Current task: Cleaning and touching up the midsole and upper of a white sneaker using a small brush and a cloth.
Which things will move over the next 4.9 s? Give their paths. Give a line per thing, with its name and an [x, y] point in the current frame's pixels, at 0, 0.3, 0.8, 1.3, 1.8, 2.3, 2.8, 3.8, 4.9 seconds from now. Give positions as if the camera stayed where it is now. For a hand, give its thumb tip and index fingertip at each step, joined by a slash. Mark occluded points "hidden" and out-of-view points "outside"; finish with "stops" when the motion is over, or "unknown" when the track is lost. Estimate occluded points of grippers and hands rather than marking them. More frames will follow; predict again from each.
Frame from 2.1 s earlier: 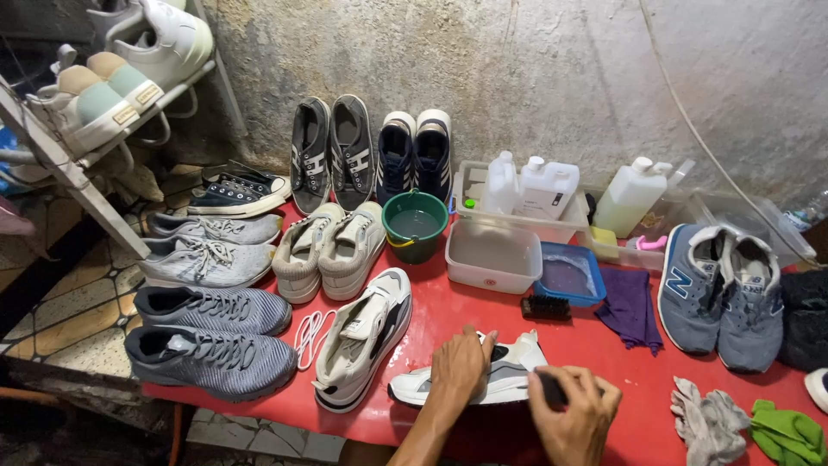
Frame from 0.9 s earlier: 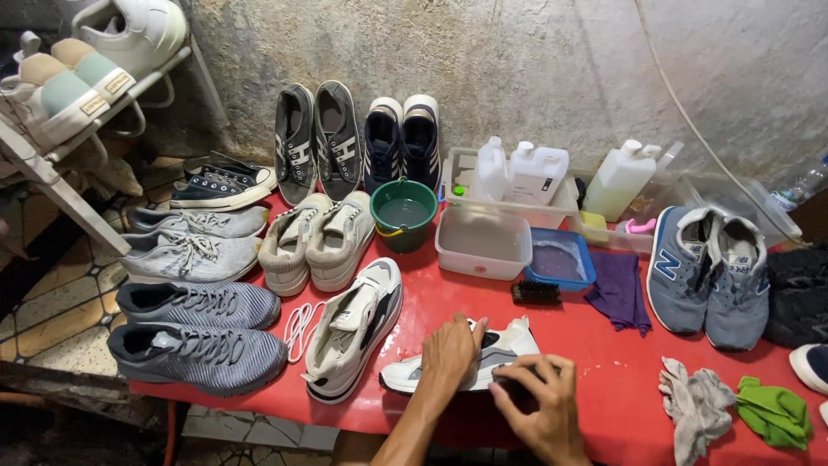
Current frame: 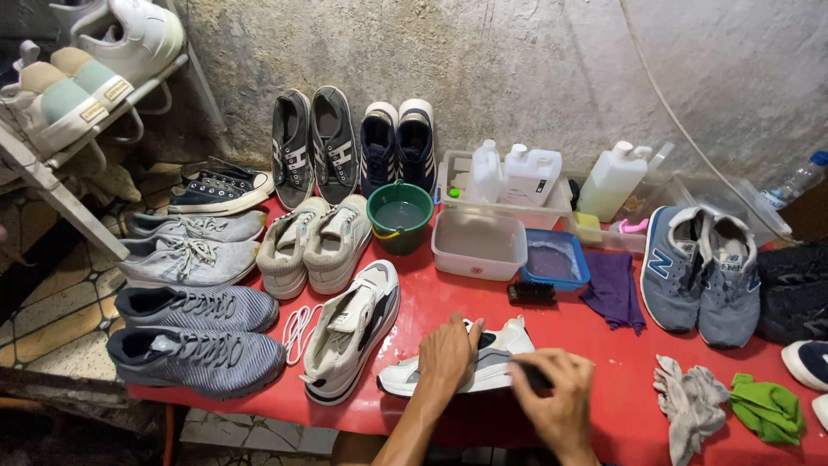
small black scrubbing brush: [533, 375] [545, 370] [555, 369] [563, 369] [556, 368] [562, 370] [557, 361] [536, 378] [512, 389]
right hand: [509, 370]/[511, 361] [519, 366]/[525, 355] [531, 368]/[531, 357] [543, 369]/[538, 361] [540, 367]/[535, 362] [547, 361]/[541, 361] [540, 356]/[535, 360] [515, 364]/[520, 361] [491, 379]/[497, 374]

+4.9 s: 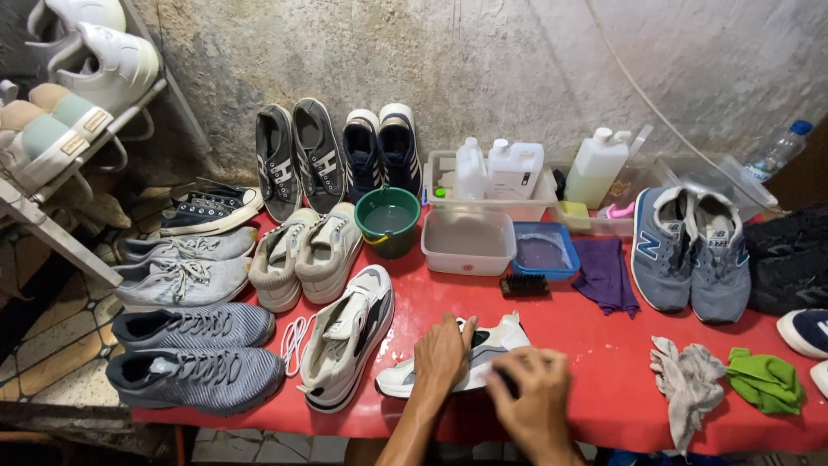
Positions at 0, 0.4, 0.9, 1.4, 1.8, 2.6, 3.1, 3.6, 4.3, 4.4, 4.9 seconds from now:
small black scrubbing brush: [507, 381] [521, 372] [522, 377] [504, 385] [548, 359] [563, 358] [557, 358] [555, 361] [564, 357] [554, 359] [558, 350]
right hand: [485, 373]/[491, 366] [499, 368]/[504, 355] [496, 369]/[499, 363] [476, 379]/[480, 371] [525, 349]/[531, 346] [538, 352]/[537, 349] [537, 353]/[532, 357] [541, 358]/[532, 354] [555, 344]/[544, 347] [542, 347]/[531, 351] [534, 345]/[536, 341]

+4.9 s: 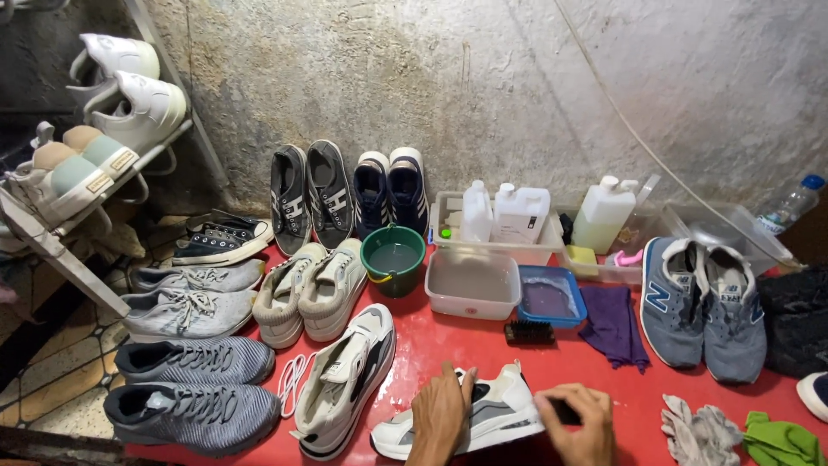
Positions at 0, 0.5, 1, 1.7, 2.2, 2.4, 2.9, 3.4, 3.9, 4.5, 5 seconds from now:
small black scrubbing brush: [561, 409] [525, 426] [523, 429] [511, 435] [495, 448] [501, 439] [515, 422] [511, 417] [521, 423] [518, 427] [526, 423]
right hand: [536, 402]/[539, 398] [500, 412]/[506, 408] [498, 415]/[506, 411] [486, 426]/[490, 417] [469, 435]/[474, 427] [479, 424]/[484, 419] [492, 413]/[501, 408] [486, 408]/[499, 405] [497, 411]/[507, 407] [498, 411]/[505, 405] [503, 404]/[508, 401]

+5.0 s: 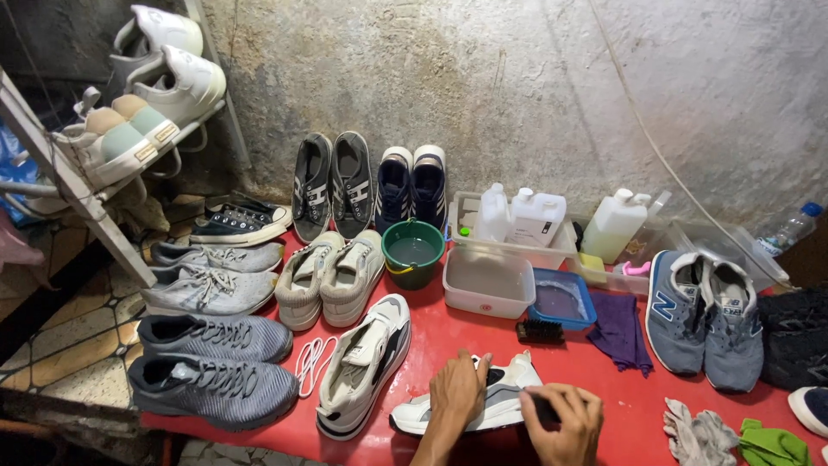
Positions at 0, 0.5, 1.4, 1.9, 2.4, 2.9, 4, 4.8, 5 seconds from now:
small black scrubbing brush: [545, 412] [538, 414] [524, 410] [524, 407] [544, 406] [549, 401] [559, 392] [568, 407] [567, 406]
right hand: [522, 393]/[528, 391] [519, 396]/[526, 395] [506, 385]/[513, 402] [511, 382]/[521, 400] [528, 385]/[534, 400] [536, 382]/[540, 399] [546, 372]/[545, 389] [568, 376]/[554, 393] [566, 376]/[554, 395]

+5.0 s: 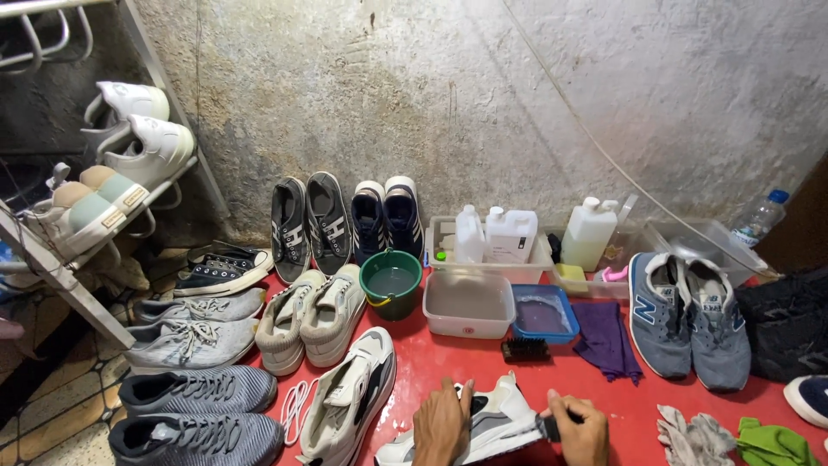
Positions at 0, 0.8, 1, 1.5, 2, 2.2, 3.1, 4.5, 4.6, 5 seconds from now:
small black scrubbing brush: [555, 425] [545, 420] [548, 412] [515, 427] [499, 441] [490, 446] [507, 433] [517, 421] [493, 437] [525, 422]
right hand: [550, 394]/[542, 415] [537, 386]/[532, 410] [545, 381]/[537, 405] [493, 407]/[502, 426] [482, 420]/[488, 438] [478, 423]/[485, 437] [491, 408]/[499, 426] [504, 398]/[510, 424] [475, 416]/[485, 436] [512, 398]/[519, 422]

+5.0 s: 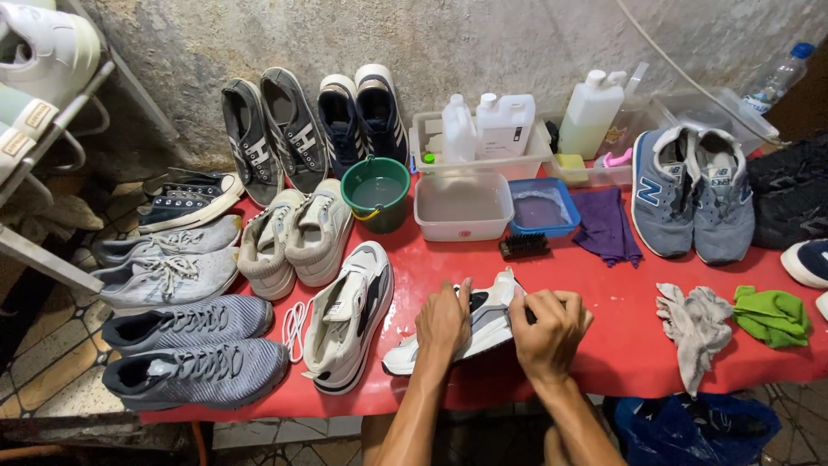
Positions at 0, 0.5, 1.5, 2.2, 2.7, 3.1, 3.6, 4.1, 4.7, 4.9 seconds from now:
small black scrubbing brush: [529, 313] [528, 322] [504, 330] [526, 321] [539, 318] [512, 330] [525, 309] [534, 314] [556, 303] [547, 309]
right hand: [516, 292]/[524, 314] [511, 301]/[519, 314] [483, 314]/[492, 331] [503, 306]/[516, 323] [533, 293]/[538, 313] [491, 314]/[502, 330] [506, 291]/[516, 304] [513, 297]/[522, 316] [557, 273]/[551, 302] [543, 278]/[536, 304]

